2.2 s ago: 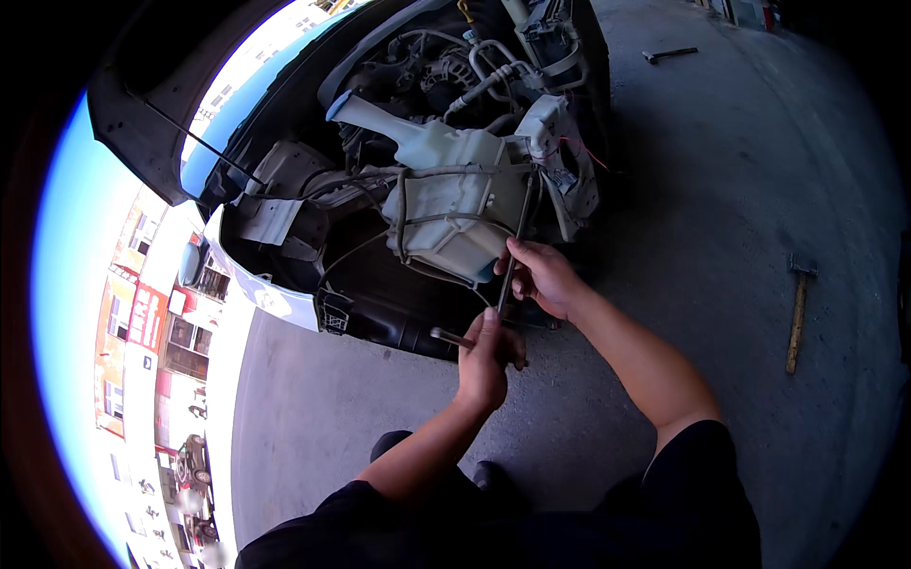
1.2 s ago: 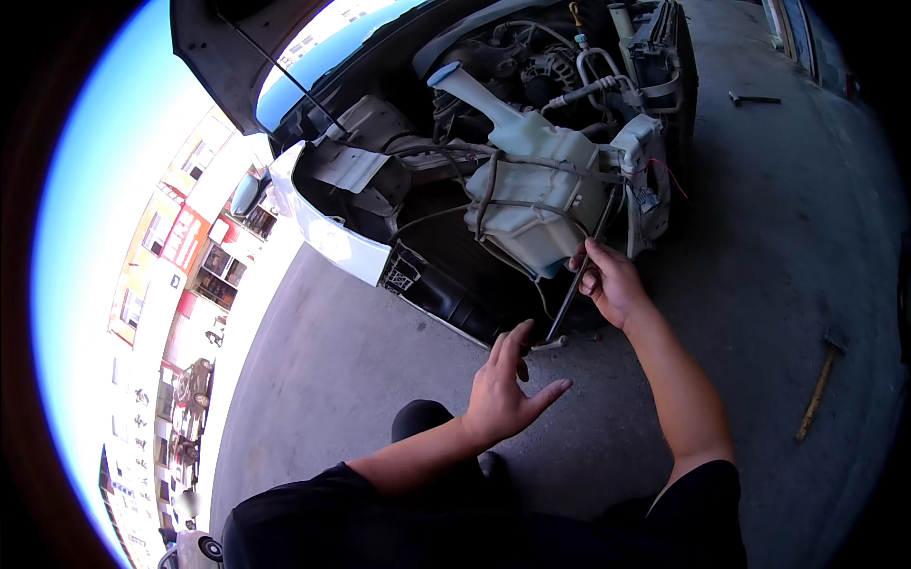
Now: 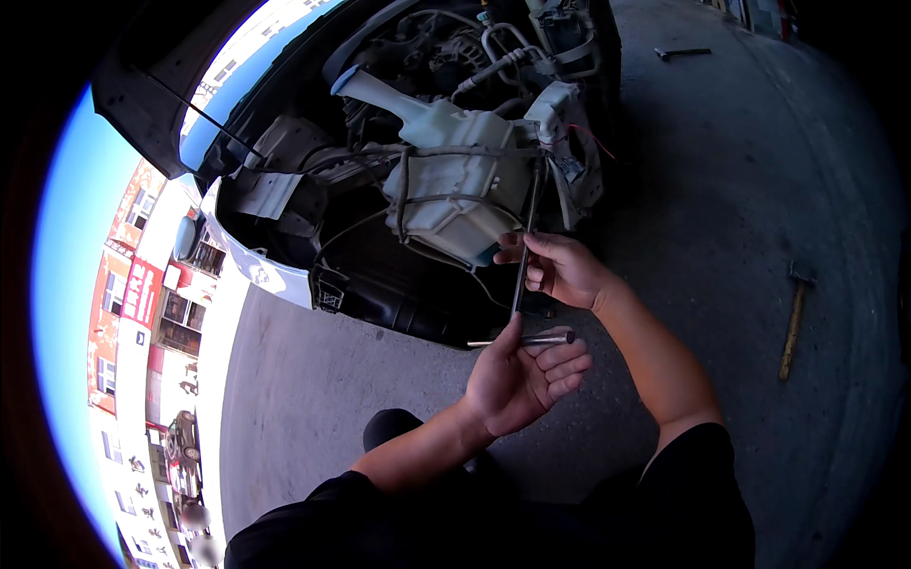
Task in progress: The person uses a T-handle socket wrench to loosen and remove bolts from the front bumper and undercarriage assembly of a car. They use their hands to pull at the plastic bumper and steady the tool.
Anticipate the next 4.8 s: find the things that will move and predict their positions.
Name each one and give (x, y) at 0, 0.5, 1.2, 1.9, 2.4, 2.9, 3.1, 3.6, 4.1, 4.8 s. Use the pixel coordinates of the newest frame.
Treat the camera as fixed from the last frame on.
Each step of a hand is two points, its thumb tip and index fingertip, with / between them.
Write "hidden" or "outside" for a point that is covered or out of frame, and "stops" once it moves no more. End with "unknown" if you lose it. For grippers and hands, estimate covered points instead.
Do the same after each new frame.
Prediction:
metal T-handle socket wrench: (525, 257) (507, 261) (484, 269) (506, 277) (568, 277) (588, 271) (583, 266) (571, 261) (554, 263) (557, 263)
left hand: (512, 313)/(568, 332) (496, 367)/(466, 317) (515, 357)/(532, 381) (480, 325)/(503, 339) (489, 340)/(485, 318) (458, 342)/(490, 375) (510, 393)/(495, 353) (491, 336)/(503, 328) (511, 395)/(506, 362) (501, 345)/(521, 347)
right hand: (530, 229)/(508, 239) (515, 246)/(516, 258) (521, 247)/(510, 255) (514, 242)/(495, 249) (487, 240)/(490, 253) (504, 244)/(492, 252) (500, 248)/(508, 257) (518, 228)/(501, 240) (504, 243)/(514, 252) (527, 240)/(511, 254)

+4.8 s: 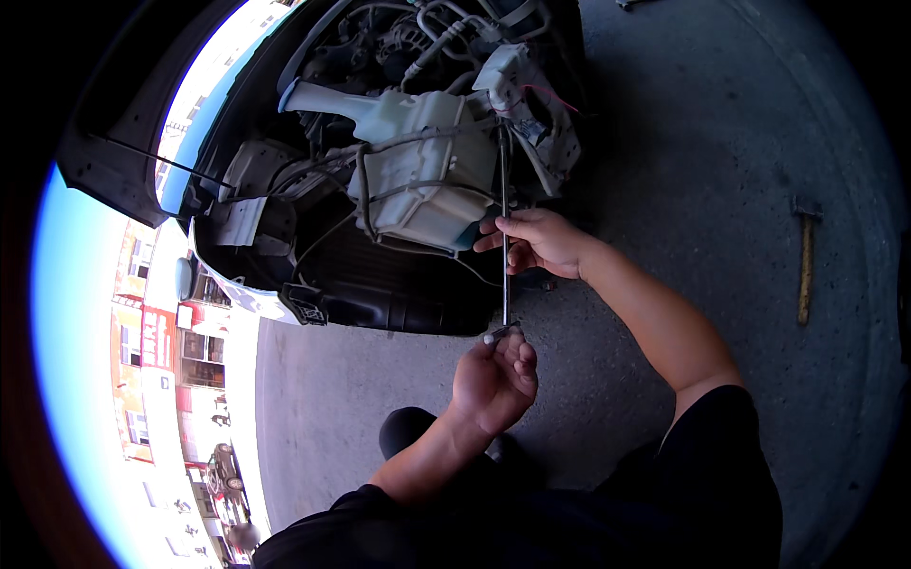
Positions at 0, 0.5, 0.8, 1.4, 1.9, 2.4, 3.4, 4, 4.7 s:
metal T-handle socket wrench: (505, 239) (499, 243) (492, 242) (498, 246) (501, 253) (558, 355) (580, 432) stops
left hand: (492, 331)/(512, 330) (514, 356)/(483, 315) (477, 309)/(506, 310) (493, 319)/(514, 325) (507, 325)/(522, 332) (537, 393)/(552, 405) (551, 467)/(556, 481) (474, 230)/(451, 224) (445, 224)/(439, 229)
right hand: (501, 217)/(488, 234) (480, 216)/(497, 229) (496, 206)/(489, 220) (503, 224)/(496, 232) (504, 241)/(498, 248) (568, 328)/(570, 341) (593, 239)/(591, 227) (701, 307)/(705, 304) (755, 565)/(758, 565)

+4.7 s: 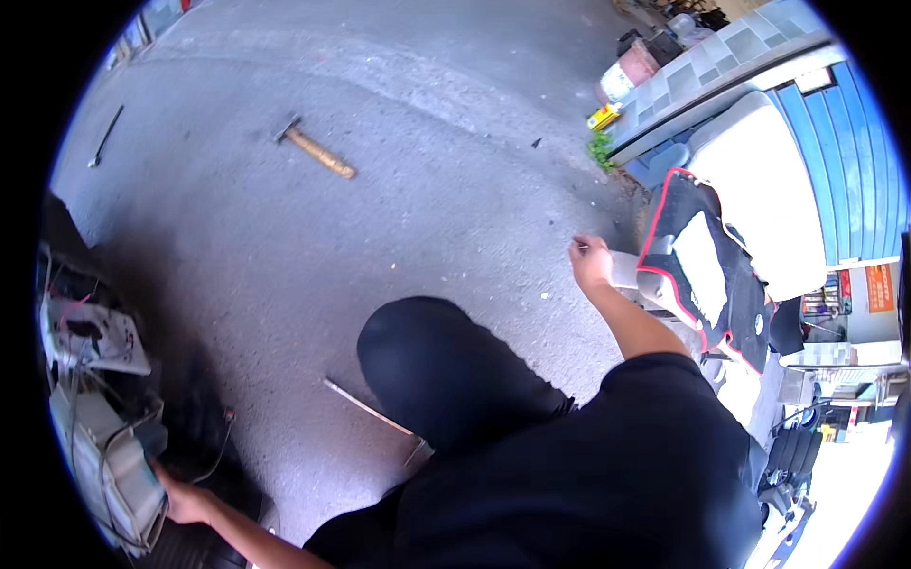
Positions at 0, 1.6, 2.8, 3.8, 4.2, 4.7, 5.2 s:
metal T-handle socket wrench: (379, 417) hidden hidden (213, 555) (201, 531) stops
left hand: (151, 462)/(157, 472) (159, 418)/(144, 436) (226, 428)/(208, 456) (238, 543)/(221, 540) (218, 513)/(199, 514) (212, 515)/(193, 519) (210, 511)/(189, 515)
right hand: (575, 248)/(577, 245) (140, 339)/(144, 343) (400, 408)/(406, 389) (167, 500)/(168, 498) (158, 484)/(161, 482) (156, 487)/(157, 486) (154, 487)/(156, 488)

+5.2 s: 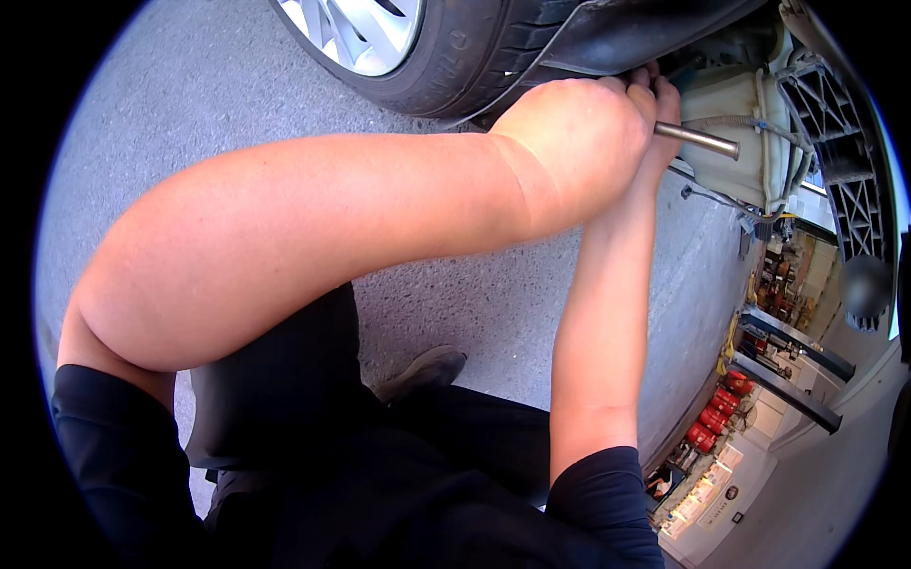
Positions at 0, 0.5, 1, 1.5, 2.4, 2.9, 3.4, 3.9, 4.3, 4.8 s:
metal T-handle socket wrench: (639, 108) (628, 105) (663, 108) (645, 114) (635, 127) (624, 124) (632, 108) (630, 122) (631, 128) (633, 130)
left hand: (605, 140)/(627, 95) (655, 107)/(628, 97) (684, 127)/(671, 139) (650, 132)/(637, 105) (619, 157)/(623, 117) (615, 138)/(612, 114) (625, 127)/(620, 107) (624, 130)/(622, 116) (627, 137)/(623, 108) (619, 144)/(616, 117)
right hand: (662, 81)/(638, 52) (600, 128)/(577, 93) (709, 142)/(644, 103) (679, 104)/(653, 74) (661, 114)/(642, 88) (649, 114)/(613, 87) (647, 110)/(607, 80) (650, 112)/(620, 96) stops

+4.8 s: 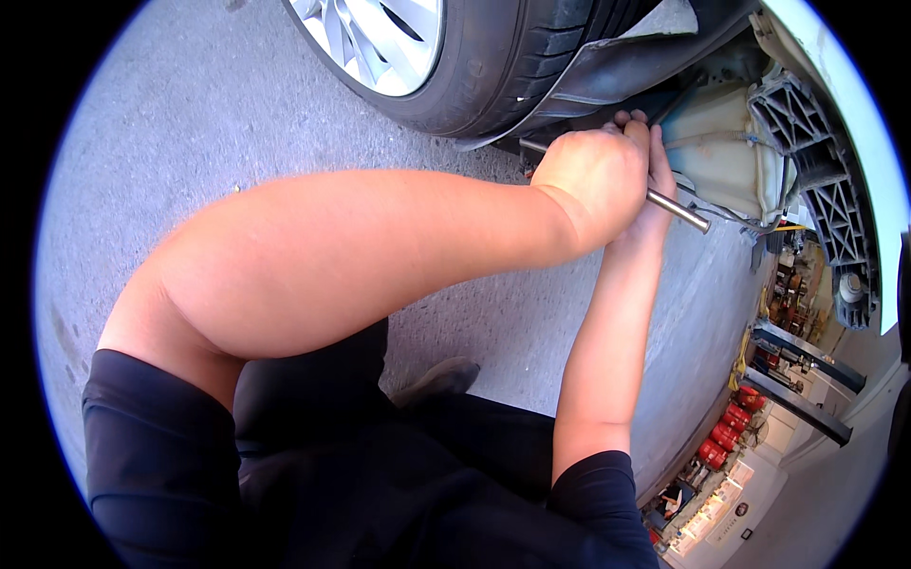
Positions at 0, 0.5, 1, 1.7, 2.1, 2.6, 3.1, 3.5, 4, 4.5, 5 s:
metal T-handle socket wrench: (641, 149) (569, 144) (608, 105) (632, 133) (617, 120) (629, 126) (630, 130) (660, 121) (635, 125) (671, 117) (622, 127)
left hand: (628, 164)/(625, 137) (623, 126)/(634, 152) (600, 95)/(620, 102) (578, 177)/(660, 143) (635, 148)/(595, 129) (621, 101)/(648, 131) (569, 169)/(603, 129) (610, 53)/(621, 96) (605, 107)/(581, 99) (677, 75)/(642, 72) (608, 113)/(599, 117)
right hand: (662, 130)/(634, 113) (653, 124)/(628, 127) (640, 126)/(612, 105) (645, 119)/(630, 108) (642, 108)/(632, 87) (637, 111)/(600, 96) (622, 84)/(598, 77) (644, 94)/(636, 88) (638, 100)/(619, 79) (641, 96)/(627, 72) (631, 86)/(614, 67)

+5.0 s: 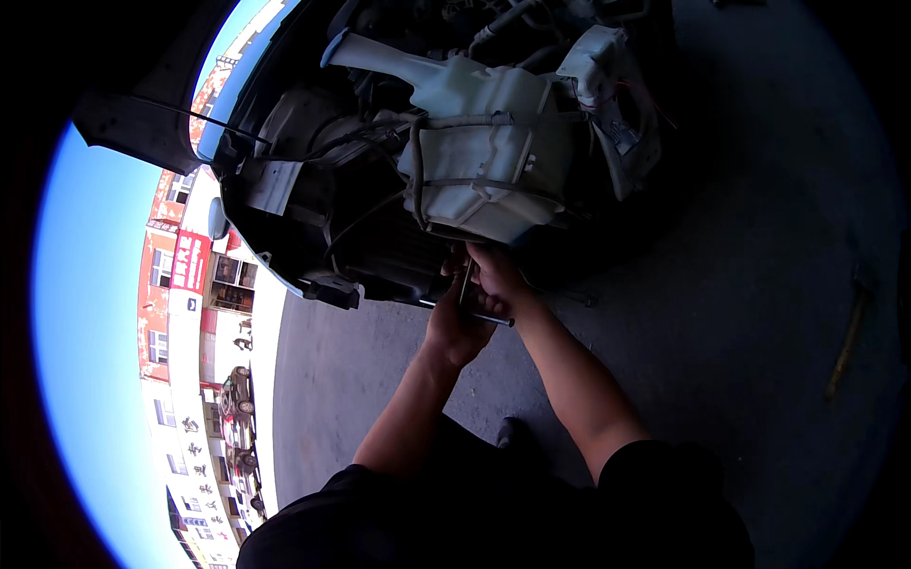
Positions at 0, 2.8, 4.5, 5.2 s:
metal T-handle socket wrench: (467, 277) (600, 413) (600, 413) (603, 454)
right hand: (471, 242)/(454, 252) (610, 205)/(579, 200) (611, 258)/(603, 266) (648, 419)/(658, 413)

